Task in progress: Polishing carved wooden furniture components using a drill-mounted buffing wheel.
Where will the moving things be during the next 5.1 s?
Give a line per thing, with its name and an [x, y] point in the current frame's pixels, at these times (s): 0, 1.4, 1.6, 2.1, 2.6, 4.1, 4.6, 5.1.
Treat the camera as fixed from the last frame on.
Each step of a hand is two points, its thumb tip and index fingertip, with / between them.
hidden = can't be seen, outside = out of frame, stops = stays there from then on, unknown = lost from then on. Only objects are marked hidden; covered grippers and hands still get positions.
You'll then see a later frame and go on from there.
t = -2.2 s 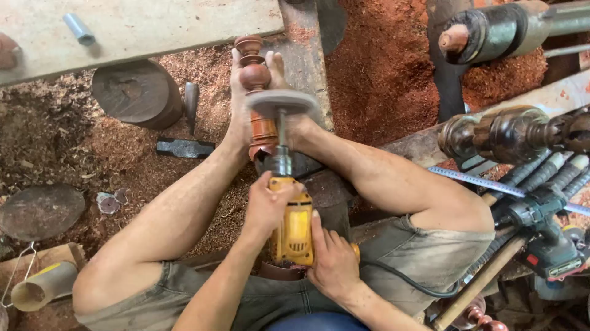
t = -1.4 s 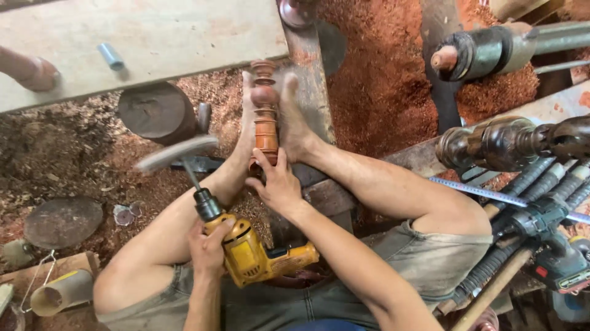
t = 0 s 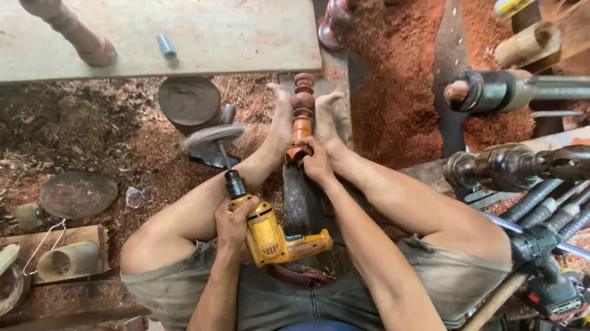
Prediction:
yellow drill with buffing wheel: [258, 219] [298, 203] [303, 208] [294, 212] [320, 226] [306, 235] [341, 240] [327, 246]
left hand: [255, 200]/[250, 200] [299, 183]/[296, 181] [308, 185]/[303, 185] [295, 187]/[289, 186] [330, 201]/[322, 197] [305, 212]/[300, 210] [348, 212]/[339, 211] [331, 219]/[324, 215]
right hand: [305, 157]/[298, 144] [325, 253]/[320, 199] [325, 259]/[327, 205] [323, 261]/[316, 203] [334, 281]/[343, 227] [344, 284]/[330, 228] [361, 301]/[364, 238] [352, 303]/[351, 241]

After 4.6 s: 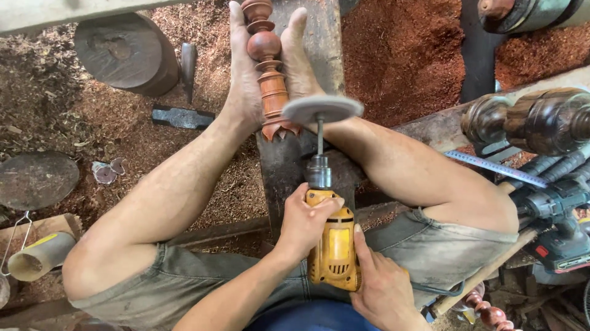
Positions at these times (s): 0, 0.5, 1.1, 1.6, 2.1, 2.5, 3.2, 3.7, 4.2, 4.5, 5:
yellow drill with buffing wheel: [332, 230] [315, 240] [307, 243] [327, 249] [328, 234] [294, 239] [248, 235] [250, 241] [261, 241] [283, 241] [319, 240]
left hand: [339, 200]/[329, 197] [318, 211]/[310, 205] [306, 215]/[299, 210] [331, 220]/[324, 213] [334, 205]/[324, 200] [293, 213]/[288, 210] [242, 215]/[236, 205] [247, 217]/[239, 207] [258, 216]/[254, 211] [280, 215]/[274, 212] [321, 212]/[312, 205]
right hand: [356, 290]/[359, 225] [347, 294]/[343, 232] [343, 296]/[332, 238] [354, 306]/[351, 243] [351, 293]/[354, 229] [333, 289]/[323, 233] [299, 117]/[281, 122] [265, 134]/[306, 119] [276, 211]/[294, 156] [328, 279]/[313, 237] [349, 294]/[348, 238]

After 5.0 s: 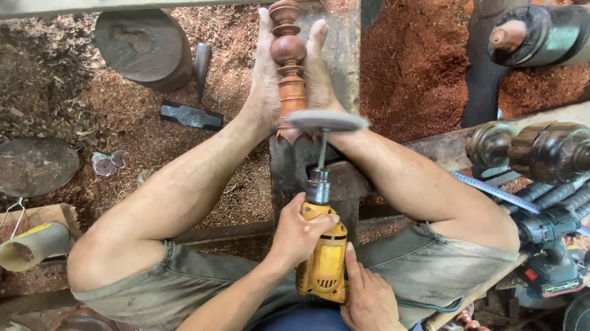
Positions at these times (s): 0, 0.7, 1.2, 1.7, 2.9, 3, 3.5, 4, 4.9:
yellow drill with buffing wheel: [325, 245] [311, 246] [295, 228] [287, 182] [281, 180] [276, 176] [289, 169] [271, 137] [277, 159]
left hand: [332, 217]/[323, 209] [312, 218]/[306, 209] [295, 202]/[288, 196] [291, 151]/[286, 147] [288, 154]/[280, 146] [278, 150]/[272, 144] [299, 142]/[289, 135] [271, 109]/[269, 107] [274, 132]/[271, 130]
right hand: [349, 301]/[353, 244] [347, 296]/[337, 242] [335, 284]/[320, 225] [322, 240]/[315, 181] [308, 231]/[306, 181] [310, 225]/[301, 174] [309, 225]/[315, 170] [309, 200]/[297, 135] [322, 212]/[303, 154]

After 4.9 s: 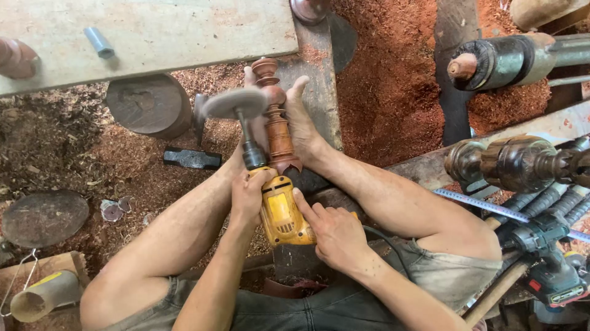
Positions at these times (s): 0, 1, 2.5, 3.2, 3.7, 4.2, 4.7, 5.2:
yellow drill with buffing wheel: [276, 195] [264, 159] [236, 205] [273, 163] [271, 166] [273, 166] [272, 177] [274, 197]
left hand: [271, 171]/[268, 170] [264, 133]/[262, 132] [236, 180]/[230, 173] [276, 137]/[274, 132] [273, 142]/[271, 137] [276, 139]/[274, 136] [274, 153]/[275, 147] [272, 173]/[273, 169]
right hand: [321, 241]/[299, 189] [296, 215]/[288, 158] [284, 172]/[316, 141] [301, 212]/[295, 165] [302, 219]/[291, 168] [302, 218]/[291, 168] [303, 233]/[291, 180] [309, 252]/[290, 202]

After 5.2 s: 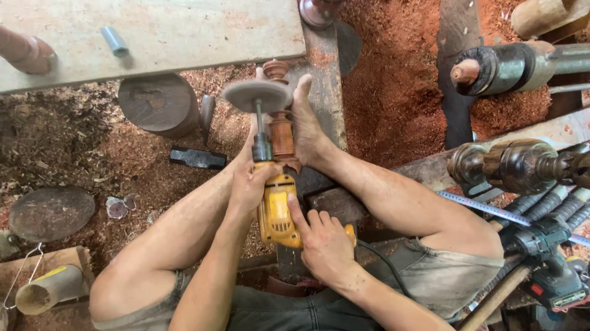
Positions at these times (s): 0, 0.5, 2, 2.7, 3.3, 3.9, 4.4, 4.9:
yellow drill with buffing wheel: [277, 193] [268, 192] [286, 248] [286, 273] [256, 266] [259, 264] [269, 238] [302, 234]
left hand: [275, 170]/[276, 166] [265, 165]/[268, 163] [280, 221]/[278, 221] [281, 248]/[276, 245] [249, 245]/[244, 242] [251, 240]/[245, 237] [263, 211]/[257, 210] [303, 206]/[298, 202]
right hand: [310, 247]/[293, 197] [308, 239]/[285, 192] [328, 294]/[303, 249] [316, 310]/[311, 250] [292, 158]/[304, 144] [314, 142]/[310, 140] [295, 316]/[293, 236] [333, 285]/[323, 233]

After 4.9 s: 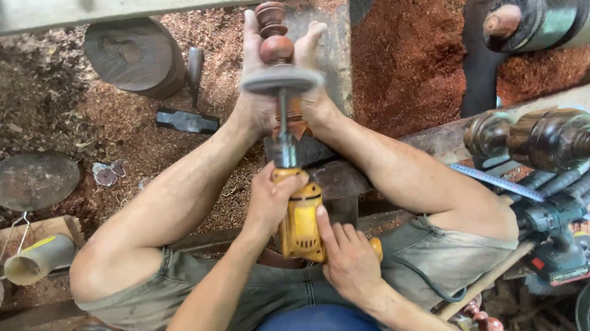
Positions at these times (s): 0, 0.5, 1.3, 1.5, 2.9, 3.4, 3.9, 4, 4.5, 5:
yellow drill with buffing wheel: [301, 208] [288, 201] [331, 236] [310, 247] [285, 219] [282, 193] [300, 186] [303, 185] [276, 172] [287, 159]
left hand: [303, 178]/[297, 174] [286, 171]/[282, 168] [336, 207]/[327, 199] [309, 217]/[301, 210] [283, 191]/[280, 189] [282, 167]/[277, 166] [307, 158]/[300, 150] [313, 159]/[304, 153] [276, 145]/[273, 141] [295, 133]/[291, 125]
right hand: [332, 261]/[324, 208] [327, 256]/[310, 200] [356, 293]/[357, 238] [345, 288]/[332, 246] [323, 271]/[307, 216] [317, 246]/[302, 195] [321, 239]/[322, 186] [322, 239]/[327, 188] [311, 226]/[295, 171] [308, 216]/[310, 161]

